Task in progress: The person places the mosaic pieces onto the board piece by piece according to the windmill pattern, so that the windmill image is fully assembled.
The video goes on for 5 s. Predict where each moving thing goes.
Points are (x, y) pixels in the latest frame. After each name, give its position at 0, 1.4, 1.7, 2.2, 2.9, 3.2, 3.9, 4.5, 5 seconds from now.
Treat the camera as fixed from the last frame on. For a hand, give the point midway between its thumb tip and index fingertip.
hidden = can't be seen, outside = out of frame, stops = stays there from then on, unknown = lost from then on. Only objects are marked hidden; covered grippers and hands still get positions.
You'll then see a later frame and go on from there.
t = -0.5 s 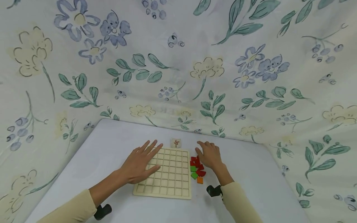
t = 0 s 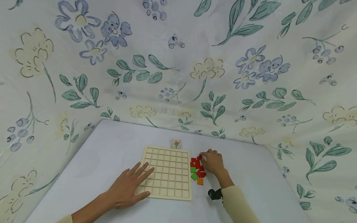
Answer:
red quarter-circle mosaic piece: (200, 157) (184, 155) (175, 155) (170, 157) stops
left hand: (148, 180) (142, 187) (141, 186) unknown
right hand: (197, 159) (181, 154) (173, 154) (167, 155) (164, 157) (165, 157) (177, 157) (188, 160) (193, 163)

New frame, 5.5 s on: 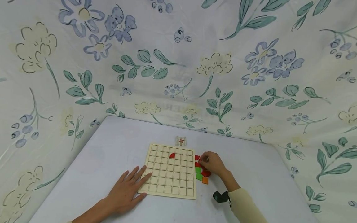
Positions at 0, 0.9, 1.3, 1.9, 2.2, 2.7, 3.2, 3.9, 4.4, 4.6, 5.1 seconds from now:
red quarter-circle mosaic piece: (202, 160) (203, 160) (203, 159) (197, 157) (189, 157) (179, 159) (173, 161) stops
right hand: (196, 161) (195, 162) (195, 161) (191, 158) (186, 157) (177, 158) (171, 161) (168, 161) (167, 162) (167, 162) (171, 161)

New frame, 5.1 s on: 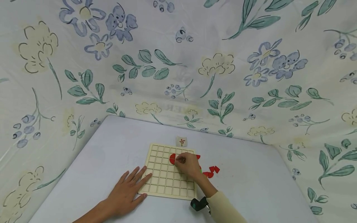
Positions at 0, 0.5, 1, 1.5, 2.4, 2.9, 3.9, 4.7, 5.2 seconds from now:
red quarter-circle mosaic piece: (198, 157) (198, 157) (198, 157) (198, 157) (198, 154) (191, 157) (180, 161) (178, 162) (178, 163)
right hand: (172, 162) (183, 160) (191, 157) (194, 158) (193, 155) (187, 157) (177, 159) (176, 161) (180, 160)

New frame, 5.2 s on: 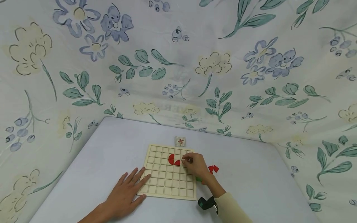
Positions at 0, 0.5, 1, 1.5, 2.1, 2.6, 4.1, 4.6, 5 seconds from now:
red quarter-circle mosaic piece: (216, 169) (216, 169) (216, 168) (216, 168) (218, 168) (214, 163) (192, 161) (187, 162) (185, 163)
right hand: (179, 160) (188, 163) (199, 165) (209, 169) (211, 170) (211, 163) (190, 163) (185, 162) (183, 163)

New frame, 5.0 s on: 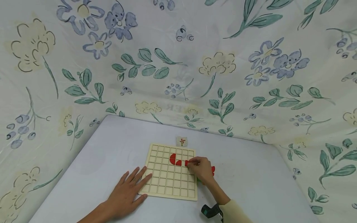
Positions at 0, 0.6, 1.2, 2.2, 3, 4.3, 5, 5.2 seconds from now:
red quarter-circle mosaic piece: (213, 168) (213, 168) hidden (212, 170) (213, 170) (204, 170) (203, 163) (201, 164)
right hand: (185, 163) (183, 166) (190, 166) (207, 169) (209, 171) (199, 172) (198, 162) (196, 164)

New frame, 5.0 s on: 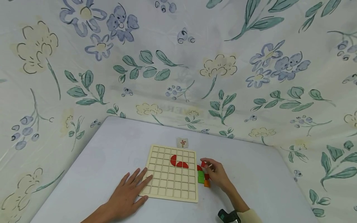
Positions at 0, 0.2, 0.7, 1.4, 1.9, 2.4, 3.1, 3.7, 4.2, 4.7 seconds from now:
red quarter-circle mosaic piece: (204, 165) (202, 166) (194, 169) (177, 169) (172, 169) stops
right hand: (198, 164) (197, 165) (190, 168) (175, 167) (171, 167) (169, 169) (185, 169) (204, 174) (207, 177) (207, 178)

